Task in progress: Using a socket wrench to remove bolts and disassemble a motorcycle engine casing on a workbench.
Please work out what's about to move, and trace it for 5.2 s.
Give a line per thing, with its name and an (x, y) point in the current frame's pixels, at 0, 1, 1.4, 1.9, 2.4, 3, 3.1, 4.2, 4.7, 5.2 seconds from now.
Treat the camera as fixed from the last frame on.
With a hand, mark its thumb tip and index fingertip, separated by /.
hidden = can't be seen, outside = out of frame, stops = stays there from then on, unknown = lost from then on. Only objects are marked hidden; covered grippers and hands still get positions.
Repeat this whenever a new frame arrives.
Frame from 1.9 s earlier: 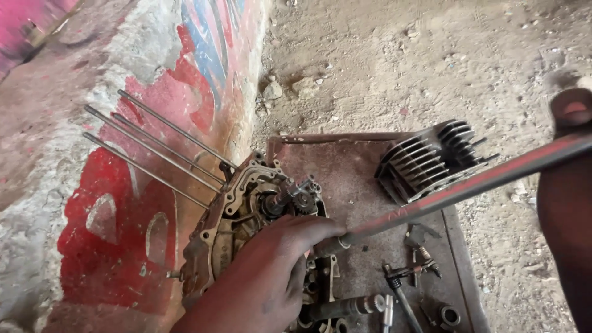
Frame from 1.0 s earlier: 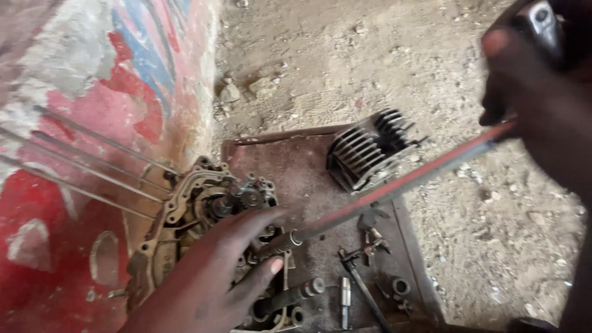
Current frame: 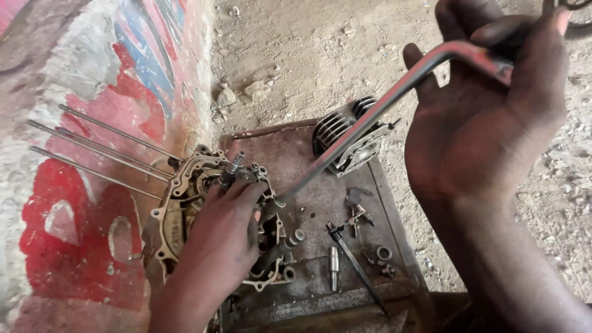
L-shaped socket wrench: (379, 109) (400, 143) (397, 130) (390, 125) (378, 131) (386, 135) (369, 113) (355, 104) (383, 124) (360, 99)
left hand: (248, 229)/(268, 191) (243, 250)/(265, 192) (234, 232)/(261, 188) (230, 246)/(264, 193) (247, 227)/(266, 191) (249, 227)/(266, 193) (248, 227)/(266, 193) (241, 228)/(266, 200) (249, 228)/(268, 198) (248, 231)/(266, 198)
right hand: (552, 23)/(488, 43) (431, 19)/(438, 6) (493, 62)/(469, 50) (484, 53)/(464, 50) (457, 22)/(409, 50) (479, 54)/(450, 38) (464, 53)/(442, 27) (452, 31)/(385, 42) (418, 62)/(419, 47) (458, 20)/(406, 27)

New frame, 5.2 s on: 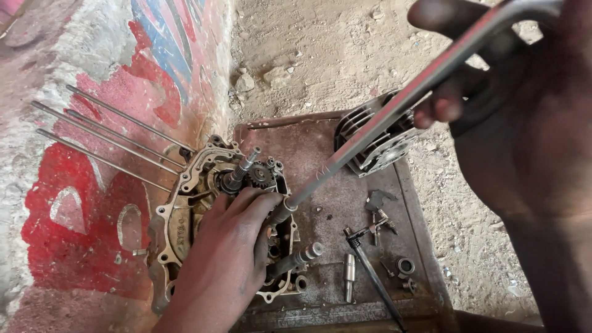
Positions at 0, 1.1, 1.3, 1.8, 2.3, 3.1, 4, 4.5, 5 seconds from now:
L-shaped socket wrench: (407, 98) (418, 94) (406, 90) (439, 136) (392, 99) (411, 119) (409, 122) (399, 96) (438, 123)
left hand: (259, 235)/(281, 201) (257, 233)/(282, 201) (253, 235)/(281, 200) (239, 243)/(283, 204) (240, 245)/(283, 203) (242, 241)/(282, 204) (240, 250)/(281, 199) (242, 248)/(281, 203) (243, 243)/(283, 198)
right hand: outside/(483, 4) outside/(526, 8) outside outside/(487, 45) outside/(483, 6) (474, 58)/(468, 45) (500, 45)/(459, 45) outside/(466, 0) (504, 15)/(487, 57)

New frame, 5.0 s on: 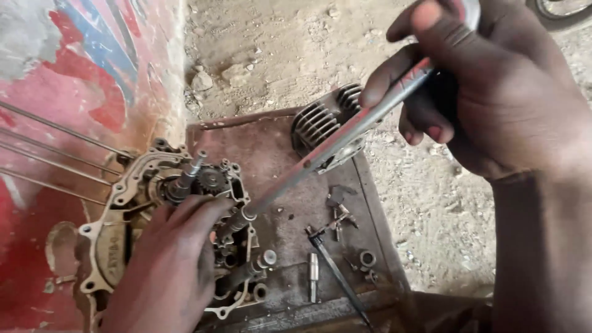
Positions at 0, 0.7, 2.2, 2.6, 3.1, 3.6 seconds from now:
L-shaped socket wrench: (370, 117) (326, 103) (367, 104) (398, 111) (405, 122) (412, 131)
left hand: (188, 257)/(230, 203) (184, 255)/(226, 202) (188, 253)/(227, 204) (191, 253)/(226, 205) (197, 251)/(225, 209) (202, 248)/(226, 207)
right hand: (420, 2)/(410, 46) outside/(360, 20) (468, 2)/(409, 44) (497, 78)/(465, 64) (483, 6)/(449, 56) (489, 4)/(455, 61)

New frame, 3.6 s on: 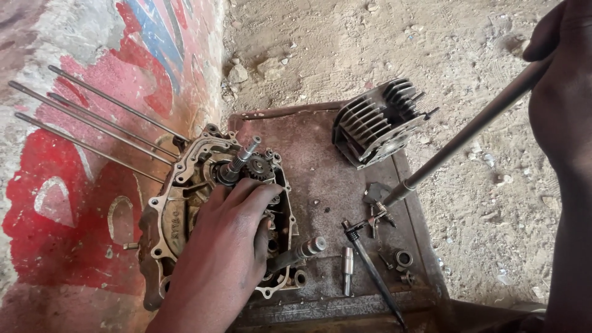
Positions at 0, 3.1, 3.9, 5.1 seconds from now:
L-shaped socket wrench: (476, 128) hidden (389, 119) (311, 245)
motorcycle engine casing with long studs: (220, 216) (213, 224) stops
left hand: (257, 228)/(281, 191) (396, 284)/(391, 246) (235, 199)/(230, 159) (223, 191)/(224, 168)

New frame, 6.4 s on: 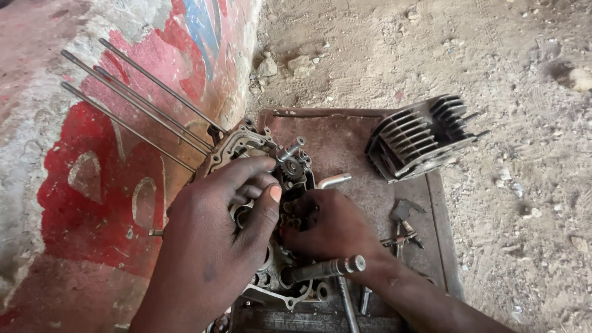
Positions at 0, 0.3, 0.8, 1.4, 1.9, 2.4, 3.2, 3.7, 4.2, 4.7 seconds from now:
star-shaped metal cam plate: (291, 223) (291, 224) (290, 223) (299, 211) (331, 197) (333, 182) (405, 197) (415, 203) (407, 209) (407, 209)
right hand: (287, 239)/(293, 228) (284, 236)/(296, 228) (285, 233)/(297, 222) (300, 233)/(312, 231) (335, 189)/(327, 192) (342, 185)/(332, 185) (394, 200)/(390, 195) (409, 201)/(408, 204) (420, 205)/(419, 202) (350, 205)/(344, 198)

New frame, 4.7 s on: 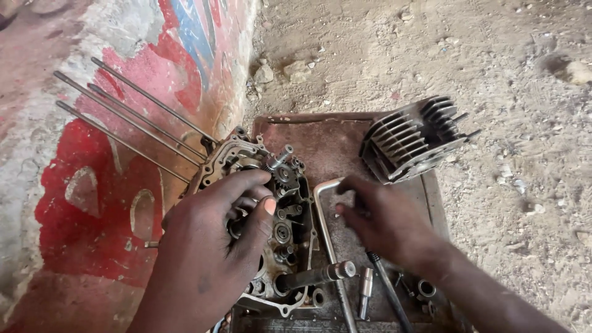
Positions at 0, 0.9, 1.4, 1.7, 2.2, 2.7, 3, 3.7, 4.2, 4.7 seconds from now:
L-shaped socket wrench: (332, 257) (332, 257) (332, 257) (332, 257) (332, 257) (331, 259) (332, 259) (449, 143) (413, 128) (412, 126)
left hand: (268, 201)/(272, 178) (181, 172)/(184, 161) (188, 177)/(184, 176) (182, 182)/(177, 165) (187, 185)/(176, 169) (186, 183)/(176, 155) stops
right hand: (343, 209)/(337, 202) (294, 216)/(292, 205) (293, 220)/(296, 205) (290, 219)/(295, 207) (316, 197)/(312, 197) (336, 245)/(333, 239) (331, 247)/(330, 241) (516, 40)/(534, 86) (557, 15)/(552, 69) (546, 21)/(551, 32)

